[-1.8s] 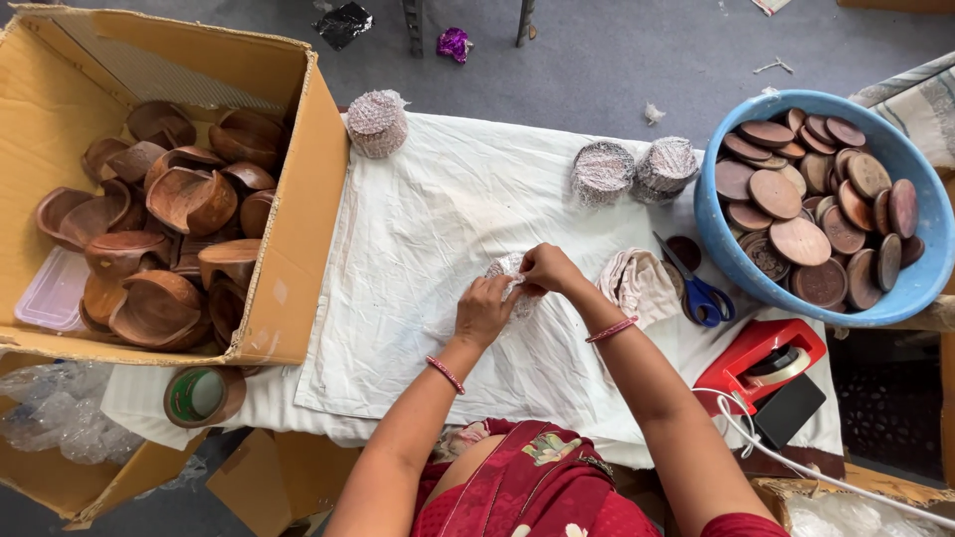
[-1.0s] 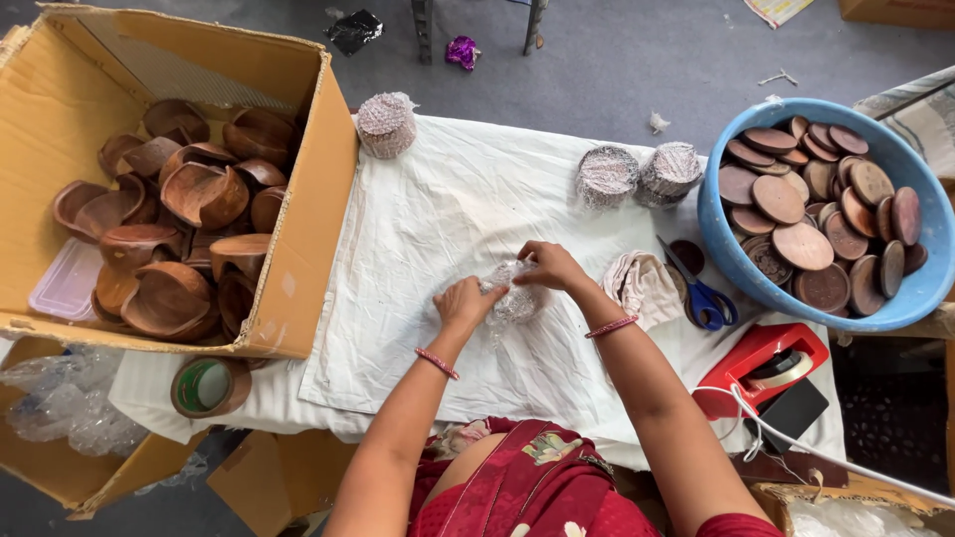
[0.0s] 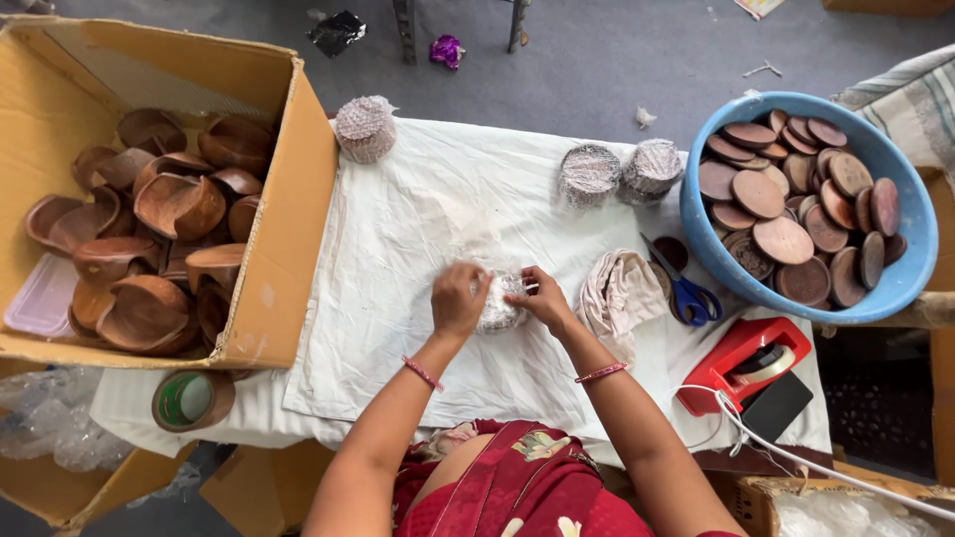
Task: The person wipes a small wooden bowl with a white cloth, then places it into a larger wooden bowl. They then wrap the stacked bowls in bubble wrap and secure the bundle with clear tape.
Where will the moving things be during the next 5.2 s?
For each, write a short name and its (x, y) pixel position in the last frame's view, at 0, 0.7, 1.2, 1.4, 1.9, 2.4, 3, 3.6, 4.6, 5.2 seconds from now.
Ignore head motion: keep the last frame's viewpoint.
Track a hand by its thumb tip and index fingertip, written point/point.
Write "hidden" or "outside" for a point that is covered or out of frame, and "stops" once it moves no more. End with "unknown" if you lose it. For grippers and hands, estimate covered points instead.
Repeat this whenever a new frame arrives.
left hand: (491, 278)/(482, 277) (499, 308)/(494, 284) (481, 308)/(477, 294) (480, 308)/(478, 299) (505, 309)/(497, 284) (519, 326)/(501, 297) (519, 313)/(500, 297) (519, 309)/(502, 296) (520, 313)/(508, 290) (521, 312)/(506, 297)
right hand: (503, 297)/(516, 276) (504, 281)/(504, 273) (505, 301)/(502, 286) (496, 309)/(494, 287) (498, 280)/(506, 273) (551, 269)/(562, 256) (736, 386)/(740, 395) (739, 391)/(732, 388) (508, 290)/(505, 283) (502, 286)/(519, 265)

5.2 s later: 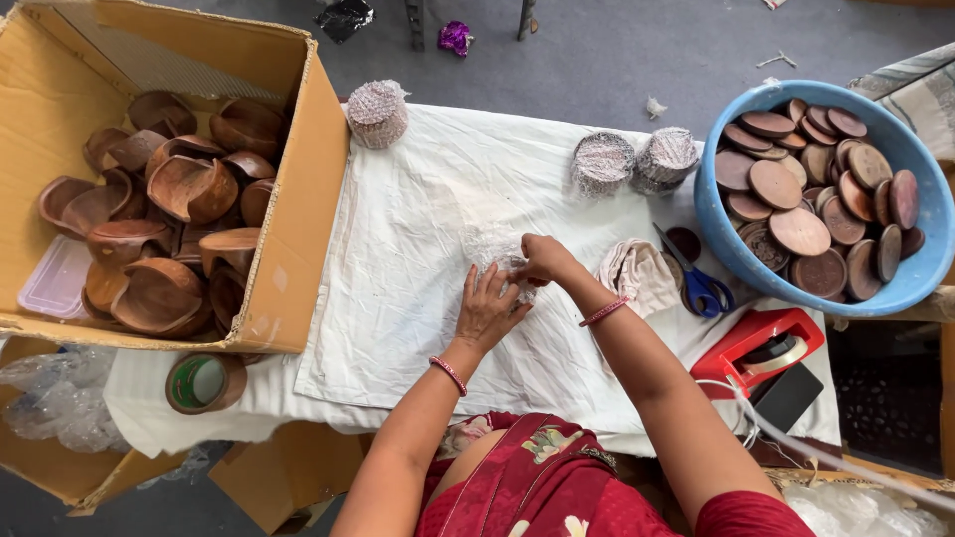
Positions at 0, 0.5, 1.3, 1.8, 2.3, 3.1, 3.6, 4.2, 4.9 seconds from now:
left hand: (528, 305)/(513, 290) (515, 285)/(499, 265) (533, 299)/(511, 256) (524, 315)/(506, 274) (522, 317)/(504, 285) (511, 327)/(500, 306) (504, 308)/(507, 299) (512, 326)/(518, 306) (522, 322)/(519, 292)
right hand: (510, 278)/(528, 258) (523, 238)/(536, 231) (500, 230)/(499, 244) (503, 252)/(500, 254) (530, 299)/(497, 270) (514, 321)/(507, 287) (525, 315)/(517, 306) stops

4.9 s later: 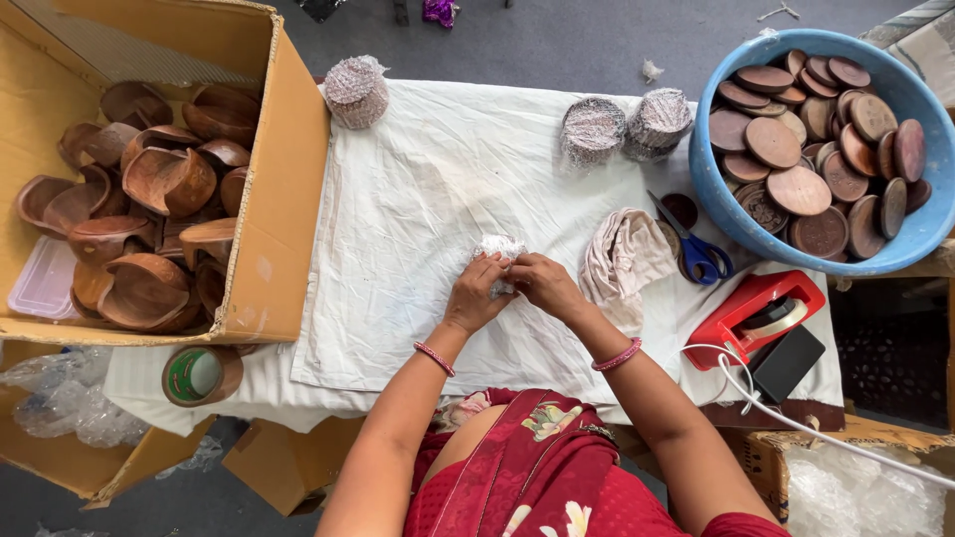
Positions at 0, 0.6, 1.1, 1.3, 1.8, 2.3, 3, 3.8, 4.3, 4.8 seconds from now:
bubble-wrapped wooden bowl bundle: (498, 263) (500, 262) (499, 261) (500, 262) (500, 259) (498, 261) (503, 261) (498, 250) stops
left hand: (515, 292)/(509, 261) (506, 292)/(507, 276) (505, 291)/(502, 257) (507, 293)/(497, 251) (505, 291)/(499, 265) (508, 293)/(491, 252) (497, 279)/(497, 272) (504, 283)/(508, 262) (513, 272)/(516, 263) (512, 272)/(515, 265)
right hand: (516, 287)/(508, 278) (517, 301)/(509, 289) (510, 291)/(511, 264) (511, 283)/(509, 271) (509, 283)/(504, 274) (501, 276)/(498, 261) (507, 289)/(508, 285) (751, 350)/(745, 352) (745, 331)/(741, 333) (725, 351)/(717, 352)

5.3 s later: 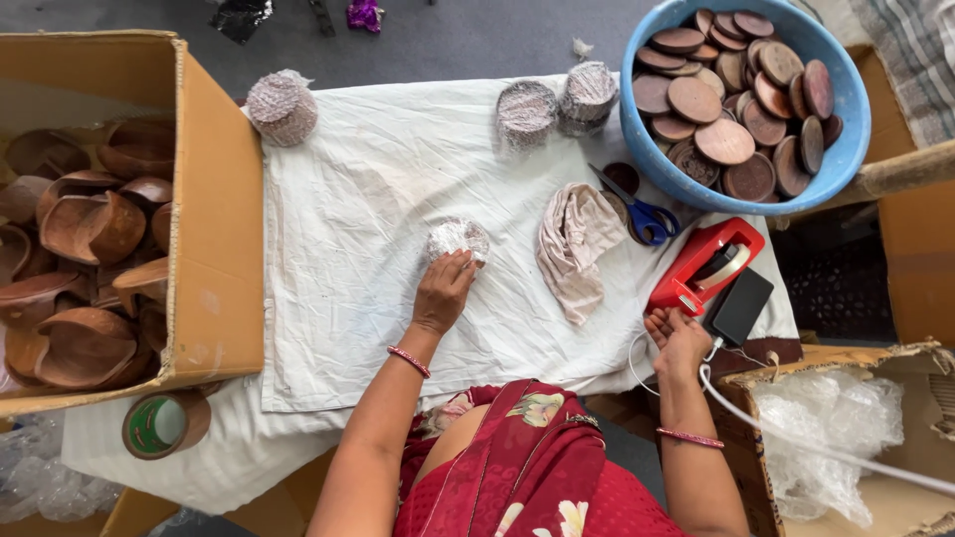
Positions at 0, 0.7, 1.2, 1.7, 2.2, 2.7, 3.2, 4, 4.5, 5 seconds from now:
left hand: (471, 274)/(473, 263) (470, 273)/(473, 263) (467, 275)/(472, 264) (465, 282)/(470, 256) (468, 284)/(458, 236) (477, 272)/(458, 238) (479, 269)/(450, 236) (475, 266)/(463, 244) (473, 271)/(468, 253) (474, 270)/(469, 255)
right hand: (677, 306)/(669, 309) (680, 302)/(669, 305) (674, 308)/(666, 311) (539, 285)/(557, 246) (482, 260)/(467, 227) (486, 261)/(488, 202) (471, 253)/(464, 228) (466, 252)/(477, 267) (473, 259)/(484, 268) (477, 258)/(482, 262)

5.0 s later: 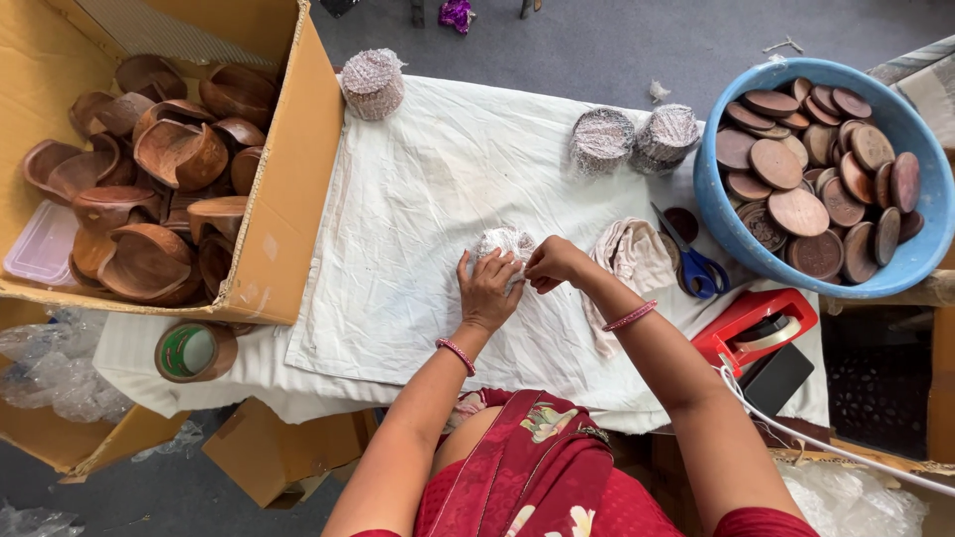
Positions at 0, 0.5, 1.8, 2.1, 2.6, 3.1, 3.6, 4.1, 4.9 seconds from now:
right hand: (526, 272)/(530, 276) (524, 275)/(529, 283) (525, 276)/(531, 284) (526, 275)/(526, 285) (535, 276)/(528, 287) (536, 264)/(525, 284) (561, 283)/(545, 288) (555, 284)/(539, 292) (553, 286)/(540, 291)

